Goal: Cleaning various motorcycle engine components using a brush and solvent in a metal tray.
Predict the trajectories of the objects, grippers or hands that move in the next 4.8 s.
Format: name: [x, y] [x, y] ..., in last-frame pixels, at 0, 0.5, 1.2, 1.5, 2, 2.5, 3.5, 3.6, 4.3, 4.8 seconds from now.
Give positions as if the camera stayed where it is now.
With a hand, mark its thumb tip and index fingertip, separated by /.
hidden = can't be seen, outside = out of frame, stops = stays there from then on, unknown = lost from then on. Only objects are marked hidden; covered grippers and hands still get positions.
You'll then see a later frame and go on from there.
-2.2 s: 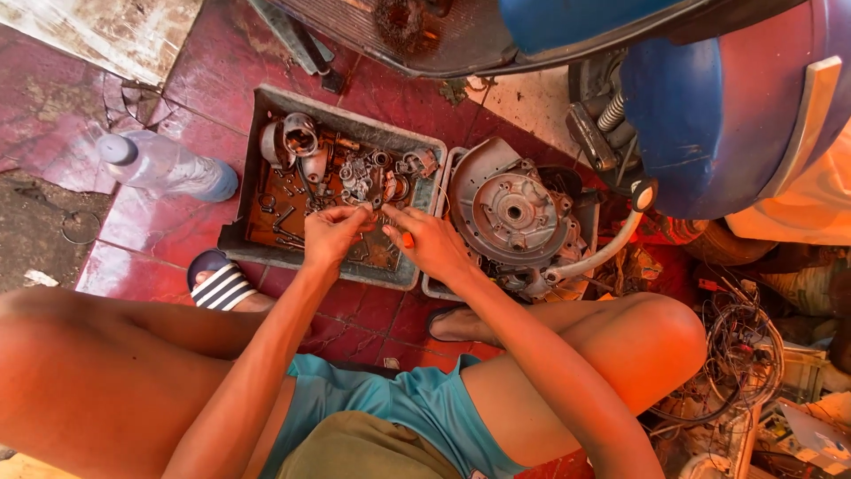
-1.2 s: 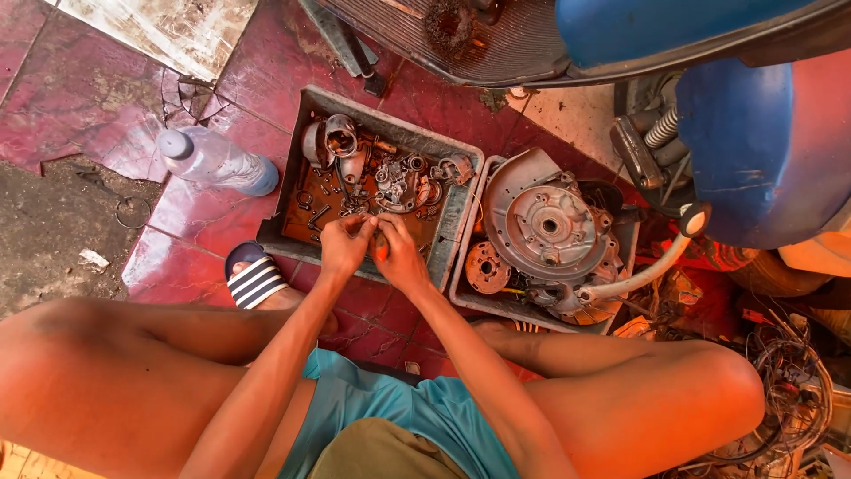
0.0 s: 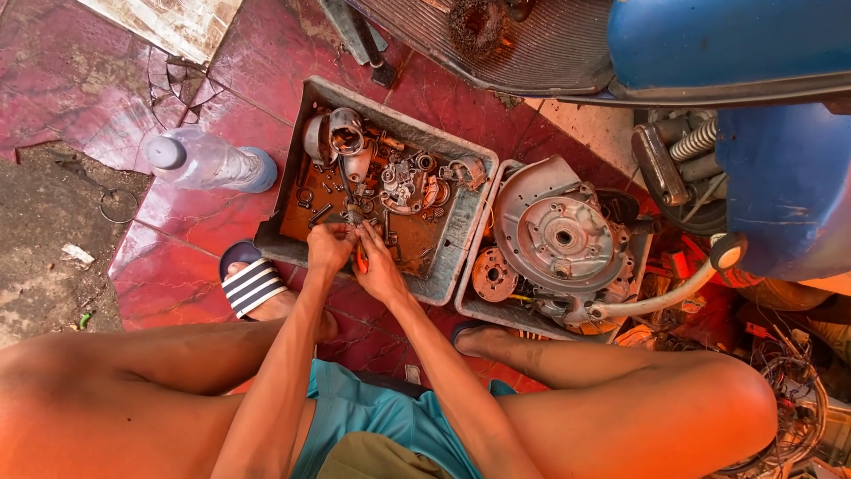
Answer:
orange-handled brush: [358, 249] [361, 247] [416, 211] [441, 198] [425, 196] [432, 196] [352, 241] [351, 239] [344, 223] [344, 223]
left hand: [355, 234]/[351, 234] [347, 223]/[345, 222] [401, 218]/[400, 202] [400, 200]/[393, 182] [396, 202]/[389, 183] [369, 200]/[366, 191] [349, 230]/[342, 227] [349, 227]/[341, 225] [381, 187]/[379, 169] [401, 169]/[399, 167]
right hand: [357, 266]/[358, 230] [355, 250]/[357, 231] [406, 203]/[407, 197] [424, 189]/[430, 186] [412, 189]/[418, 178] [422, 187]/[425, 178] [331, 281]/[345, 251] [334, 277]/[345, 250] [404, 192]/[413, 170] [406, 175]/[408, 168]

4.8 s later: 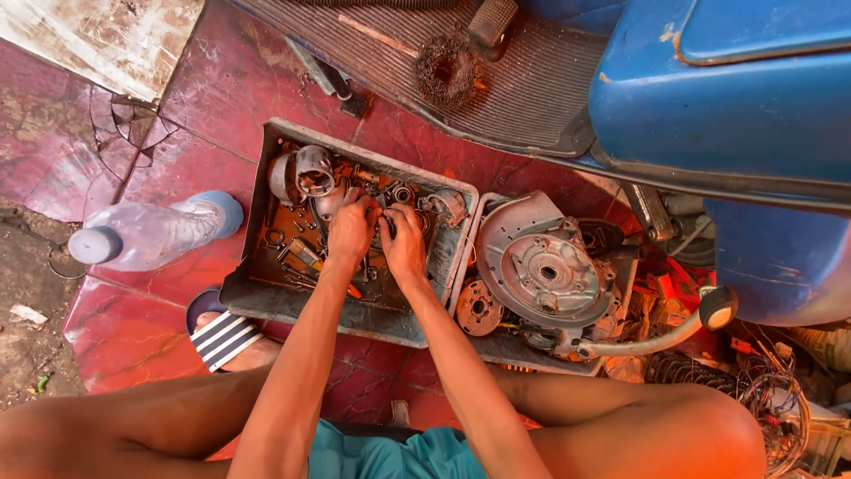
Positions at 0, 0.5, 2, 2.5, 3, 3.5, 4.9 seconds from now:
small flat metal slide plate: hidden hidden [304, 220] [313, 219] [363, 254] [351, 258] [348, 256]
metal carburetor body: [379, 213] [382, 220] [378, 231] [378, 231] [378, 231] [378, 231] [375, 238]
left hand: [376, 211]/[375, 208] [383, 215]/[371, 220] [286, 208]/[308, 203] [302, 218]/[316, 213] [355, 249]/[365, 240] [342, 258]/[351, 249] [334, 254]/[348, 245]
right hand: [381, 219]/[383, 211] [385, 227]/[388, 216] [411, 242]/[407, 238] [412, 245]/[408, 236] [392, 255]/[391, 248] [370, 265]/[370, 256] [382, 224]/[373, 218]

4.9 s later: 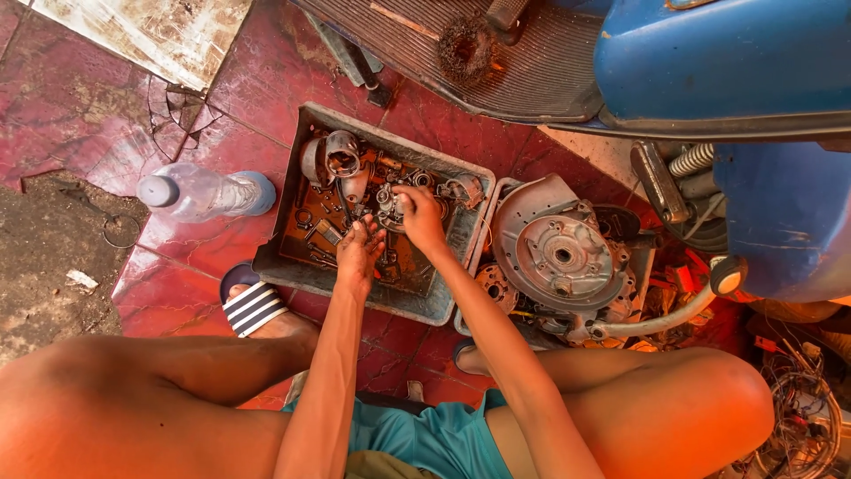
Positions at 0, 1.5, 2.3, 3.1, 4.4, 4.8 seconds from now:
small flat metal slide plate: [367, 225] [475, 268] [480, 262] [470, 262] [455, 250] [457, 253]
metal carburetor body: [392, 206] [417, 229] stops
left hand: [354, 221]/[367, 216] [468, 262]/[485, 291] [477, 256]/[477, 310] [467, 222]/[499, 269] [452, 214]/[474, 246] [455, 215]/[477, 251]
right hand: [400, 194]/[391, 189] [529, 227]/[499, 226] [500, 260]/[475, 214] [518, 235]/[497, 209] [512, 246]/[497, 216] [507, 256]/[491, 235]

